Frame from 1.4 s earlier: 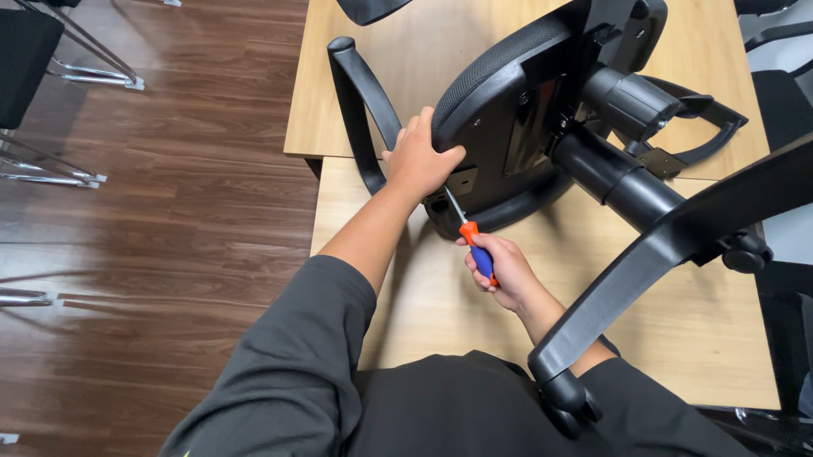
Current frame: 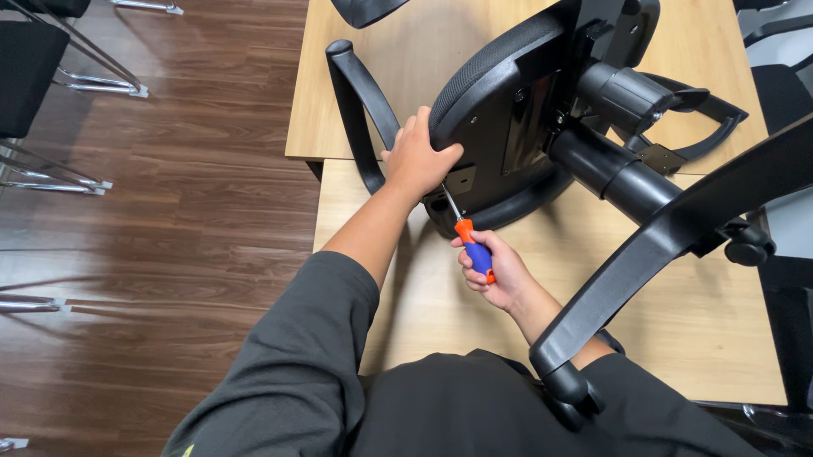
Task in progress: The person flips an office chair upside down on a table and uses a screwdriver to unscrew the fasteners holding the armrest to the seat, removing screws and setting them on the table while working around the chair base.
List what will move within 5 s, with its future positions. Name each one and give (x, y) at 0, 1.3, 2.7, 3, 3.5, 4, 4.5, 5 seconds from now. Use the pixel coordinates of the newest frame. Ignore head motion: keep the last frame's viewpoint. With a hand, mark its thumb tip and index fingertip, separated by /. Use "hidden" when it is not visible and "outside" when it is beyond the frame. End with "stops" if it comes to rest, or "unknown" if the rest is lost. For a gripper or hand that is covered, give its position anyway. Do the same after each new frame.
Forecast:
right hand: (476, 233)/(458, 244) (466, 224)/(444, 248) (458, 233)/(456, 246) (468, 226)/(450, 246) (463, 227)/(448, 244) (467, 223)/(450, 242) stops

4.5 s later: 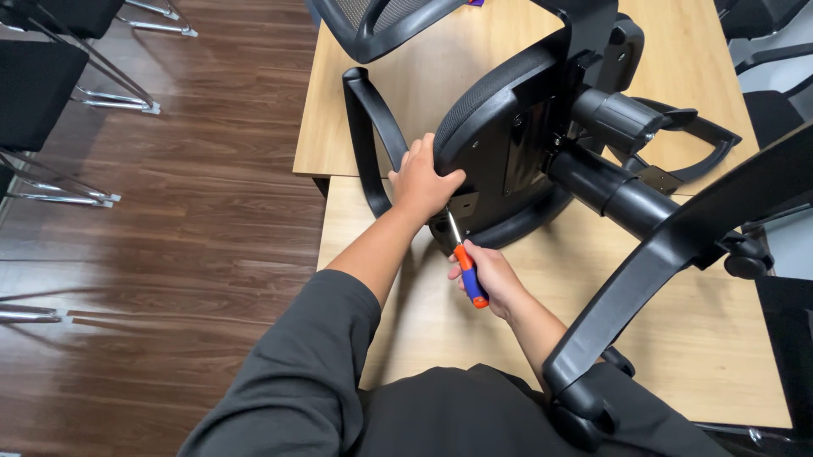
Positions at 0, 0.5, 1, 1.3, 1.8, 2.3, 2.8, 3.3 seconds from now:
right hand: (467, 241)/(454, 260) (463, 241)/(452, 261) (455, 242)/(452, 261) (451, 244)/(455, 260) (449, 253)/(470, 257) stops

